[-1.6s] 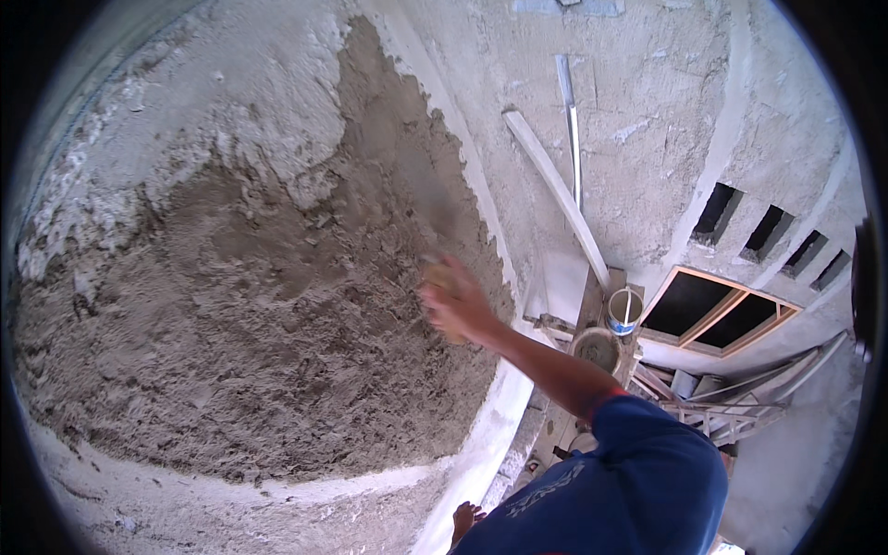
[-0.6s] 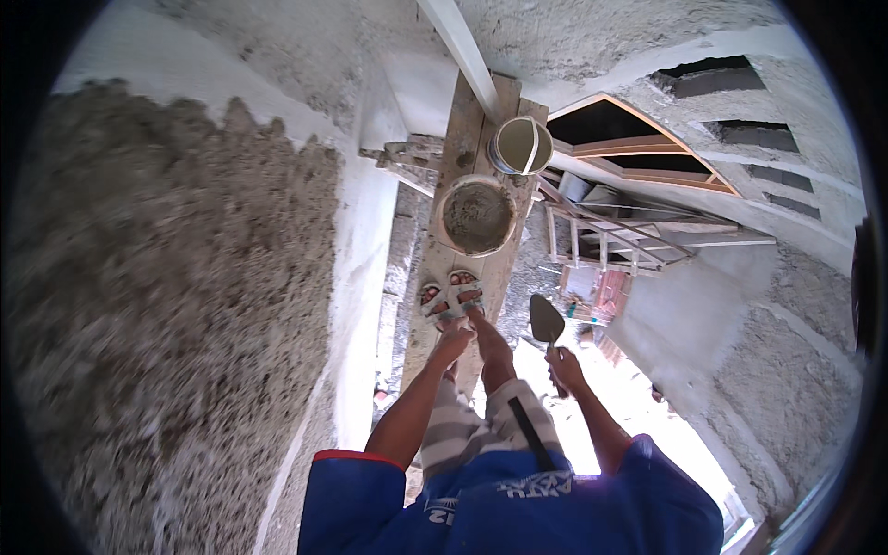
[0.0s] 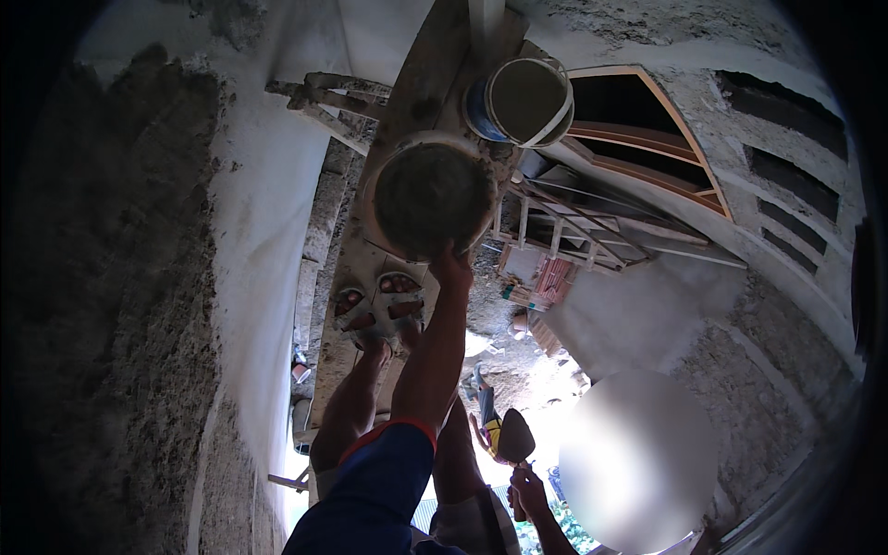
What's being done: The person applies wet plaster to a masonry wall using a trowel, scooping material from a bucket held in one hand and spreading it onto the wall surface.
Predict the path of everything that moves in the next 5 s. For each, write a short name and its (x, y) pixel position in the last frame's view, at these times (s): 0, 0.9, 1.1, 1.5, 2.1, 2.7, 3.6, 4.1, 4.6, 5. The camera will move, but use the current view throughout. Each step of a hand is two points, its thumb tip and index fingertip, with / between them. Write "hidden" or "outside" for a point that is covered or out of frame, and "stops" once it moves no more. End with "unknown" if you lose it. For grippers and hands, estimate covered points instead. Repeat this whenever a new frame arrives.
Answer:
pointed trowel with wooden handle: (516, 451) (484, 384) (401, 481) outside hidden hidden hidden hidden hidden hidden
orange plaster bucket: (431, 198) (290, 508) outside hidden hidden hidden hidden hidden hidden hidden
left hand: (469, 251)/(452, 238) (309, 422)/(296, 400) (291, 526)/(272, 504) outside outside outside outside unknown
right hand: (512, 478)/(513, 478) (545, 424)/(547, 409) (477, 503)/(478, 483) outside unknown

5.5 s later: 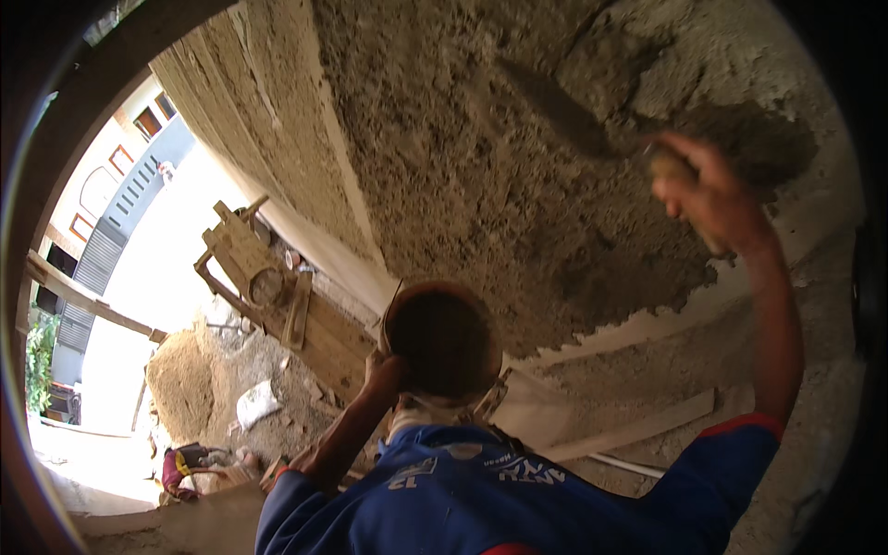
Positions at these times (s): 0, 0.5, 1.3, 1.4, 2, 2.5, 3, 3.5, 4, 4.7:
pointed trowel with wooden handle: (590, 132) (490, 346) (405, 196) (325, 138) outside (476, 280) (451, 323) (357, 147) outside outside
orange plaster bucket: (441, 341) (460, 325) (416, 322) (404, 323) (400, 333) (420, 311) (420, 308) (388, 305) (367, 321) (380, 322)
left hand: (408, 369)/(410, 363) (420, 338)/(423, 332) (380, 342)/(380, 332) (369, 349)/(369, 337) (373, 351)/(372, 347) (384, 325)/(386, 312) (387, 323)/(389, 318) (356, 329)/(354, 316) (339, 343)/(338, 339) (351, 345)/(347, 333)
right hand: (662, 189)/(661, 143) (513, 358)/(506, 346) (503, 234)/(502, 182) (470, 160)/(465, 97) outside (531, 295)/(517, 276) (486, 341)/(482, 321) (437, 169)/(433, 126) outside outside

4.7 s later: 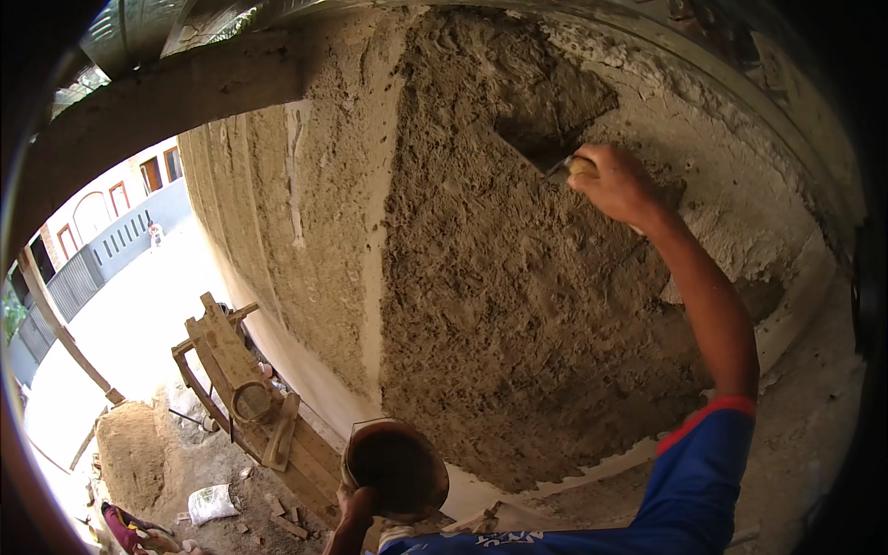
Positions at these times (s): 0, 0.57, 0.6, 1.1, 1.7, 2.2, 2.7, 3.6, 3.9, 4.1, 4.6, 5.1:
pointed trowel with wooden handle: (544, 157) (640, 112) (634, 110) (603, 75) (525, 129) (619, 95) (520, 119) (458, 396) (460, 415) (467, 457) (482, 468) (528, 374)
orange plaster bucket: (395, 470) (393, 468) (392, 469) (399, 479) (400, 480) (394, 473) (401, 470) (394, 464) (413, 443) (431, 439) (455, 447) (457, 446)
left hand: (368, 491)/(359, 478) (367, 488)/(355, 475) (367, 488)/(356, 476) (374, 500)/(360, 485) (378, 502)/(366, 487) (368, 489)/(356, 477) (375, 485)/(366, 472) (366, 478)/(364, 471) (381, 460)/(380, 440) (400, 454)/(399, 433) (420, 463)/(420, 455) (423, 461)/(421, 447)
right hand: (572, 186)/(577, 169) (698, 149)/(696, 116) (699, 150)/(697, 114) (645, 125)/(633, 103) (534, 160)/(537, 144) (662, 125)/(662, 100) (619, 131)/(597, 79) (508, 393)/(499, 370) (490, 420)/(476, 411) (487, 456)/(481, 447) (507, 480)/(505, 467) (587, 391)/(590, 362)

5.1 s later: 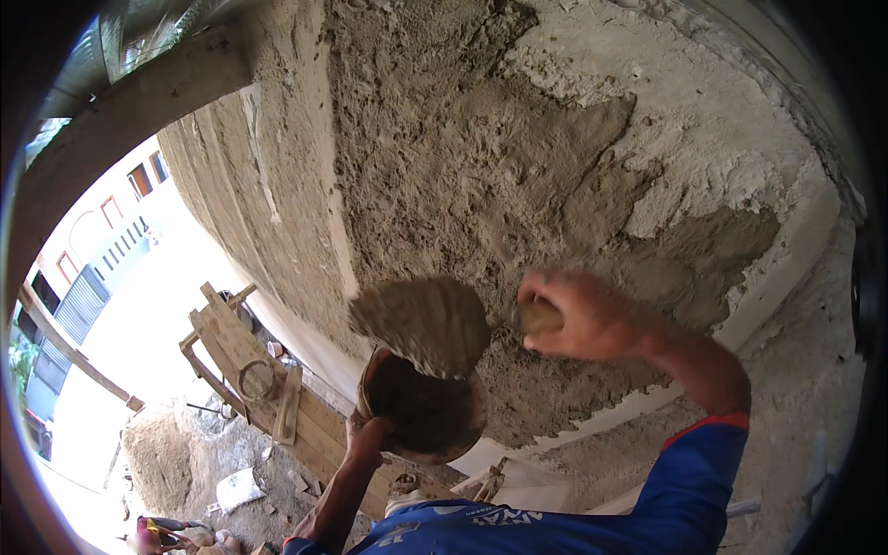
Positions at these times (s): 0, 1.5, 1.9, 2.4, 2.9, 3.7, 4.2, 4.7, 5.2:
pointed trowel with wooden handle: (455, 323) (508, 429) (514, 415) (589, 360) (674, 217) (517, 448) (529, 423) (628, 356) (700, 245)
orange plaster bucket: (423, 404) (495, 414) (493, 417) (474, 431) (475, 436) (510, 424) (504, 413) (483, 418) (496, 424)
left hand: (388, 421)/(387, 407) (461, 427)/(459, 405) (454, 432)/(449, 411) (436, 440)/(438, 437) (438, 454)/(433, 434) (474, 425)/(477, 404) (459, 423)/(459, 397) (442, 430)/(441, 406) (456, 437)/(455, 414)
right hand: (527, 340)/(528, 307) (530, 442)/(524, 429) (550, 427)/(544, 407) (662, 363)/(662, 329) (716, 255)/(710, 227) (526, 463)/(526, 449) (568, 439)/(565, 419) (694, 367)/(688, 322) (738, 284)/(734, 255)

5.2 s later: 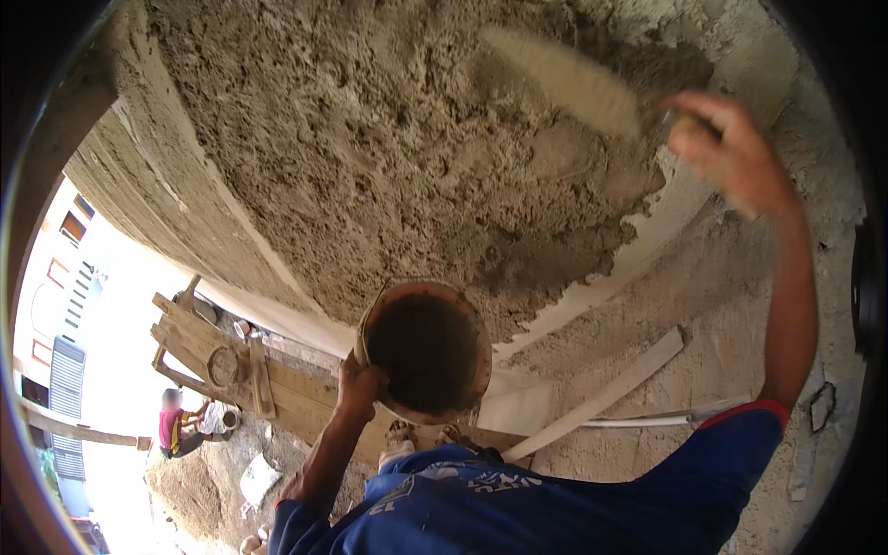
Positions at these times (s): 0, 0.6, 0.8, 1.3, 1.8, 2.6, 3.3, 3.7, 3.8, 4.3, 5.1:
pointed trowel with wooden handle: (605, 100) (475, 352) (459, 370) (435, 341) (269, 236) (491, 162) (437, 357) (397, 346) (397, 339) (351, 271) outside
orange plaster bucket: (423, 350) (436, 345) (435, 348) (405, 338) (372, 346) (395, 343) (400, 339) (381, 337) (375, 339) (356, 333) (352, 345)
left hand: (382, 373)/(379, 348) (398, 356)/(398, 331) (399, 359)/(396, 332) (365, 363)/(355, 331) (338, 378)/(329, 352) (359, 371)/(350, 346) (369, 358)/(361, 325) (347, 363)/(337, 332) (341, 364)/(333, 332) (321, 362)/(311, 332) (327, 378)/(315, 351)
right hand: (671, 144)/(661, 110) (503, 351)/(502, 346) (476, 381)/(472, 369) (477, 352)/(473, 329) (418, 218)/(414, 152) (563, 198)/(556, 160) (456, 351)/(456, 343) (429, 355)/(419, 336) (433, 349)/(423, 331) (419, 283)/(411, 246) outside

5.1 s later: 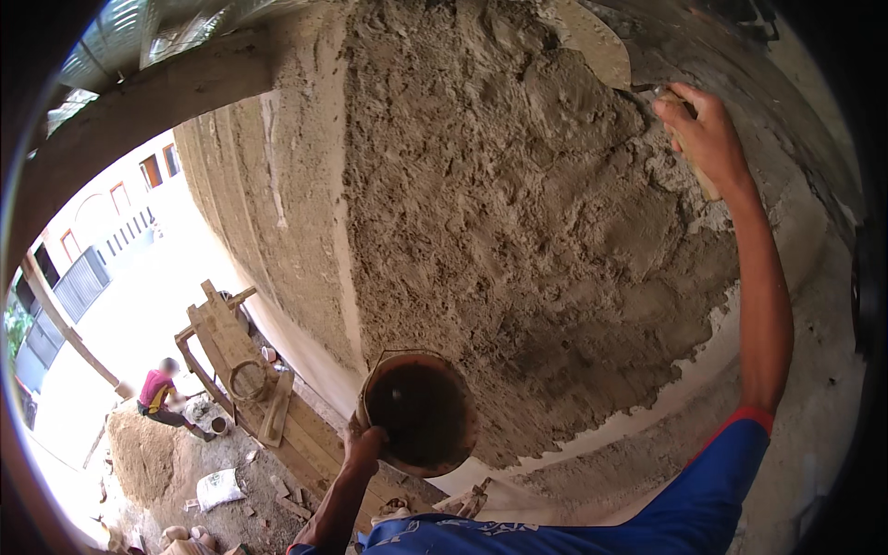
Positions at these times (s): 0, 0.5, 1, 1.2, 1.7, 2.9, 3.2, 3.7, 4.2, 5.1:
pointed trowel with wooden handle: (613, 67) (488, 273) (550, 169) (586, 147) (656, 106) (451, 375) (450, 383) (432, 407) (476, 445) (542, 413)
orange plaster bucket: (418, 412) (424, 414) (405, 419) (406, 416) (415, 418) (394, 419) (410, 398) (431, 390) (460, 408) (505, 410)
left hand: (385, 432)/(379, 405) (389, 432)/(385, 404) (373, 436)/(371, 412) (373, 433)/(370, 409) (380, 435)/(379, 409) (362, 433)/(359, 409) (370, 415)/(371, 388) (392, 398)/(396, 373) (420, 417)/(423, 389) (457, 419)/(462, 392)
right hand: (658, 107)/(662, 91) (532, 275)/(540, 269) (586, 190)/(593, 174) (628, 171)/(635, 149) (719, 139)/(714, 97) (509, 371)/(500, 351) (485, 396)/(478, 380) (462, 417)/(452, 398) (496, 450)/(494, 446) (584, 438)/(589, 415)

